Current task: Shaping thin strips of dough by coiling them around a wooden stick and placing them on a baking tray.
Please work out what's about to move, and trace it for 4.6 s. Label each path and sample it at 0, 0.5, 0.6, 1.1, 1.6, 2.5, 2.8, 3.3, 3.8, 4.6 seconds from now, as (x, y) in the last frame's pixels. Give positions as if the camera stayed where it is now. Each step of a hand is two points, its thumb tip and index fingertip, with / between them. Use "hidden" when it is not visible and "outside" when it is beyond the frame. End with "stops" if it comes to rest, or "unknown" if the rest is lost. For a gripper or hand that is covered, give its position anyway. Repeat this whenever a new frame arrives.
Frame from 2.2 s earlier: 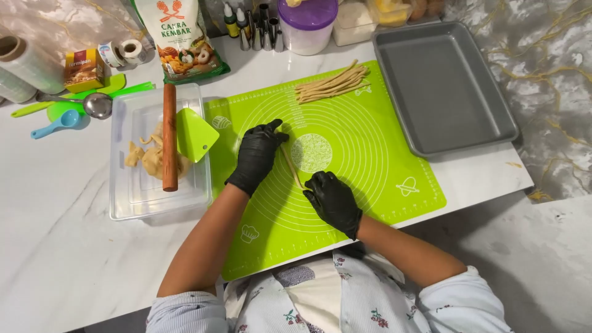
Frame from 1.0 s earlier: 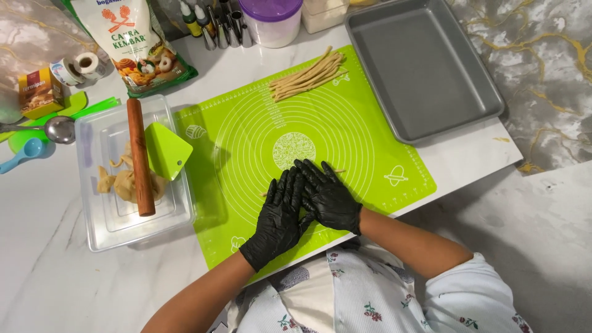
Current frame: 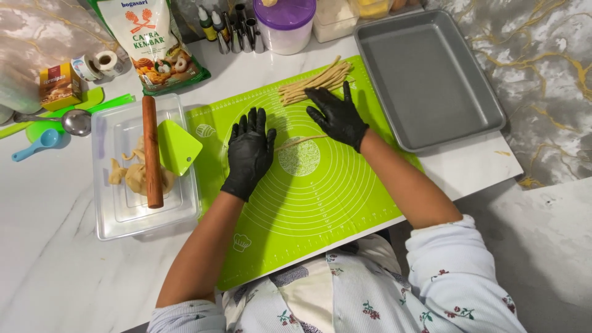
thin dough strip: (298, 142) (297, 142) (300, 148) (304, 165) (299, 165) (290, 167) (297, 163) (301, 157) (308, 158) (302, 149)
left hand: (275, 131)/(263, 108) (259, 161)/(262, 151) (259, 168)/(263, 159) (282, 212)/(277, 176) (308, 239)/(310, 201) (305, 226)/(315, 202) (280, 188)/(287, 181) (299, 138)/(314, 121) (276, 142)/(294, 125) (291, 146)/(298, 132)
right hand: (306, 110)/(303, 90) (331, 135)/(330, 131) (333, 134)/(332, 131) (339, 163)/(330, 144) (304, 144)/(288, 124) (245, 131)/(227, 109) (293, 136)/(276, 113) (292, 225)/(268, 205) (331, 211)/(312, 203) (310, 153)/(308, 148)

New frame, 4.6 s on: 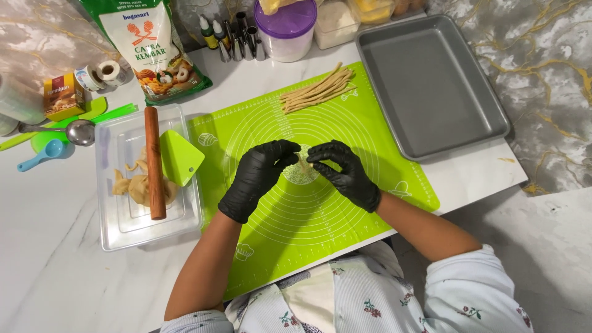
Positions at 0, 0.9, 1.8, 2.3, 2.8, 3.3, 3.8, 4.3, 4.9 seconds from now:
thin dough strip: (303, 161) (282, 145) (287, 143) (287, 144) (288, 145) (291, 144) (295, 145) (289, 146) (285, 148)
left hand: (292, 158)/(299, 144) (269, 147)/(266, 133) (268, 144)/(271, 139) (269, 148)/(269, 141) (276, 152)/(278, 143) (278, 153)/(278, 143) (282, 156)/(281, 143) (278, 151)/(275, 139) (271, 148)/(260, 139)
right hand: (311, 165)/(309, 160) (297, 145)/(292, 136) (295, 145)/(293, 136) (295, 145)/(293, 137) (302, 140)/(301, 131) (303, 143)/(302, 133) (306, 142)/(307, 133) (302, 147)/(303, 138) (296, 152)/(296, 143)

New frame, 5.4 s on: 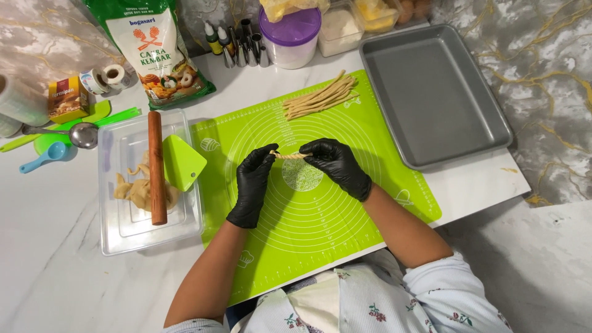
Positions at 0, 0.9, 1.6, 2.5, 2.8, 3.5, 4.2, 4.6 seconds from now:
thin dough strip: (290, 156) (295, 156) (390, 69) (382, 55) stops
thin dough strip: hidden hidden hidden hidden hidden (310, 99) (341, 96) (321, 159)
left hand: (276, 152)/(273, 142) (282, 161)/(279, 152) (280, 159)/(287, 149) (279, 155)/(282, 146) (278, 154)/(282, 144) (278, 157)/(281, 145) (295, 167)/(283, 141) (303, 180)/(309, 172)
right hand: (299, 159)/(299, 149) (306, 153)/(304, 146) (402, 53)/(397, 49) (397, 37)/(391, 33) (331, 83)/(325, 79) (303, 95)/(304, 93) (339, 86)/(344, 48) (321, 168)/(320, 142)

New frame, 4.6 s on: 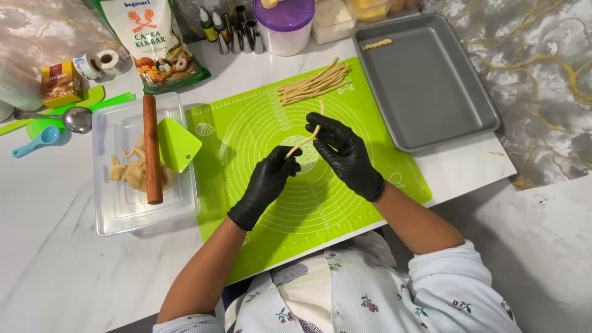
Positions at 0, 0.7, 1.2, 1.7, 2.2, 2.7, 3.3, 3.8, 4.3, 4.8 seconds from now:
thin dough strip: (312, 137) (313, 190) (304, 172) (296, 155) (289, 140) (298, 146) (307, 160) (307, 173) (305, 166) (306, 163)
left hand: (294, 160)/(301, 151) (290, 214)/(291, 185) (315, 206)/(309, 172) (283, 130)/(273, 106) (259, 161)/(258, 145) (277, 188)/(279, 178) (312, 231)/(314, 200) (330, 231)/(334, 202) (273, 160)/(282, 142) (283, 159)/(289, 138)
right hand: (311, 143)/(310, 116) (334, 201)/(331, 174) (306, 191)/(300, 161) (274, 118)/(271, 94) (312, 122)/(297, 114) (310, 120)/(310, 116) (312, 141)/(299, 129) (274, 157)/(256, 146) (309, 182)/(292, 166) (335, 211)/(316, 198)

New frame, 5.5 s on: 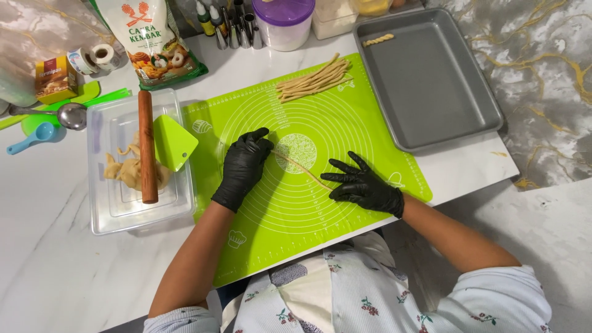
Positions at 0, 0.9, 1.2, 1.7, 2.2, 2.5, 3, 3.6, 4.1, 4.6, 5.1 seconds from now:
thin dough strip: (302, 167) (295, 159) (281, 151) (284, 148) (285, 149) (288, 149) (285, 146) (286, 146) (288, 149) (287, 145) (293, 145)
left hand: (274, 151)/(273, 137) (284, 150)/(286, 140) (259, 144)/(261, 135) (268, 148)/(266, 139) (271, 150)/(265, 146) (274, 150)/(264, 151) (276, 150)/(271, 141) (267, 148)/(266, 141) (267, 149)/(270, 151) (266, 147)/(273, 141) (279, 156)/(277, 148)
right hand: (338, 199)/(330, 197) (299, 138)/(279, 144) (293, 150)/(289, 143) (291, 150)/(292, 134) (297, 145)/(296, 137) (295, 149)/(295, 139) (298, 142)/(296, 133) (298, 144)/(297, 134) (298, 144)/(298, 135) (301, 140)/(301, 135) (302, 138)/(302, 131)

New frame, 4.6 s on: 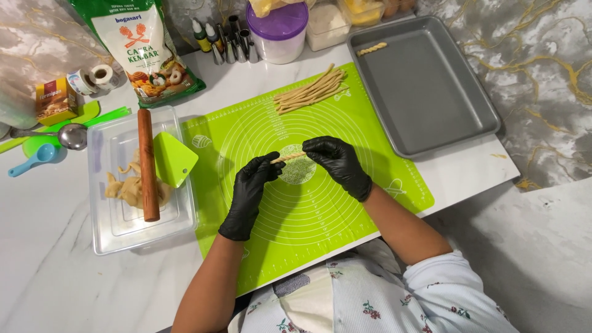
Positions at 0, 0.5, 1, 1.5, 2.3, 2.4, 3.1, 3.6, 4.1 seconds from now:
thin dough strip: (290, 157) (295, 158) (372, 89) (373, 46) (376, 56) stops
thin dough strip: hidden hidden hidden hidden hidden hidden (294, 74) (276, 148) (313, 193)
left hand: (268, 161)/(275, 154) (282, 168)/(279, 160) (284, 171)/(285, 156) (282, 173)/(288, 160) (282, 171)/(288, 160) (281, 171)/(287, 159) (269, 162)/(271, 149) (271, 173)/(274, 161) (285, 209)/(289, 191)
right hand: (303, 152)/(303, 147) (304, 151)/(304, 144) (375, 82)/(373, 74) (379, 36)/(375, 32) (349, 44)/(342, 39) (338, 58)/(327, 54) (291, 57)/(284, 55) (285, 126)/(290, 124) (338, 184)/(338, 181)

